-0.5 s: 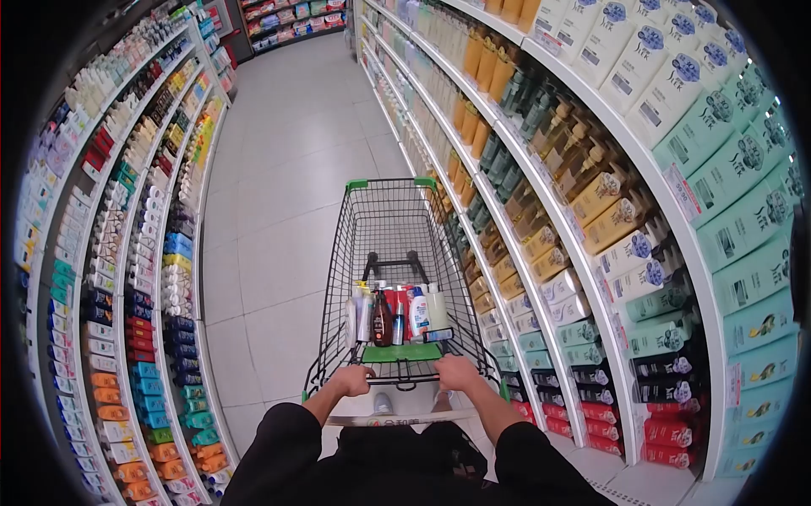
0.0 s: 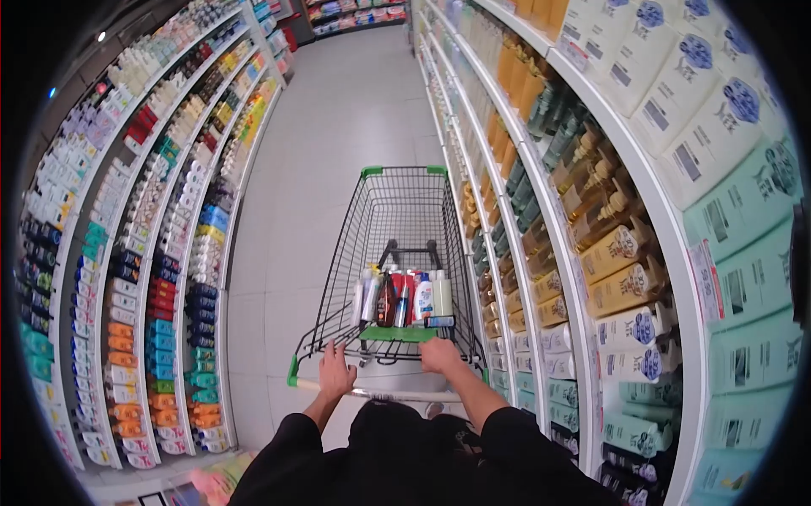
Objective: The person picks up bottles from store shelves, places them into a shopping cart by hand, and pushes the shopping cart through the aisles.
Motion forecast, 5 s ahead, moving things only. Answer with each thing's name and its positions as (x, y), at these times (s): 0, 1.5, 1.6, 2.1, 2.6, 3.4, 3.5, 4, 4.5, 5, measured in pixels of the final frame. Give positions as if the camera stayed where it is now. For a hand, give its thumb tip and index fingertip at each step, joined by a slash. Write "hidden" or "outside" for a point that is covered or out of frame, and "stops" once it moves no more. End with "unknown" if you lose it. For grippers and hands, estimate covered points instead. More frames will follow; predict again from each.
wire shopping cart with green trim: (400, 272) (391, 186) (392, 183) (396, 166) (400, 157) (394, 140) (392, 137) (385, 125) (376, 107) (375, 93)
left hand: (351, 367)/(343, 347) (341, 280)/(336, 278) (336, 276)/(331, 279) (343, 251)/(341, 255) (352, 237)/(351, 241) (346, 210)/(345, 214) (344, 205)/(343, 208) (336, 181)/(334, 185) (332, 153)/(330, 157) (332, 132)/(330, 135)
right hand: (425, 362)/(427, 356) (456, 284)/(465, 283) (458, 277)/(465, 278) (464, 250)/(466, 253) (473, 231)/(472, 234) (458, 205)/(460, 205) (454, 200)/(456, 199) (439, 175)/(441, 176) (423, 144)/(427, 144) (417, 121)/(421, 122)

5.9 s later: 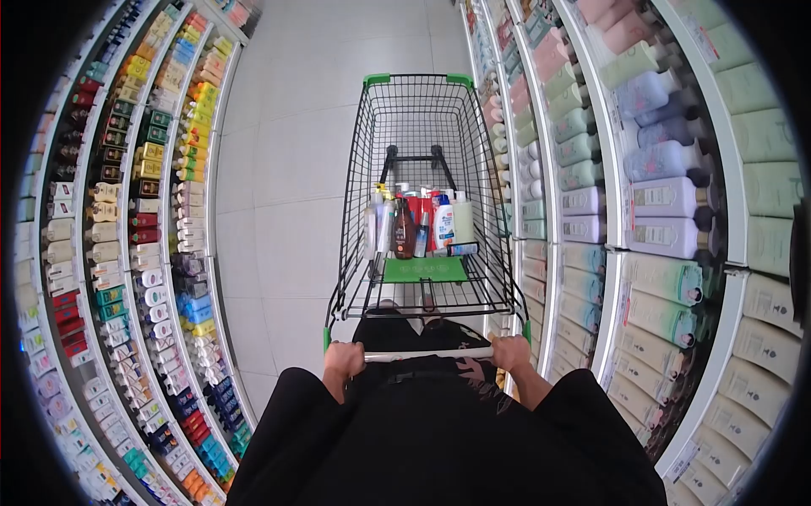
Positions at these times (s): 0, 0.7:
wire shopping cart with green trim: (419, 202) (419, 149)
left hand: (359, 356)/(354, 354) (347, 300)/(341, 295)
right hand: (495, 356)/(499, 352) (487, 306)/(494, 301)

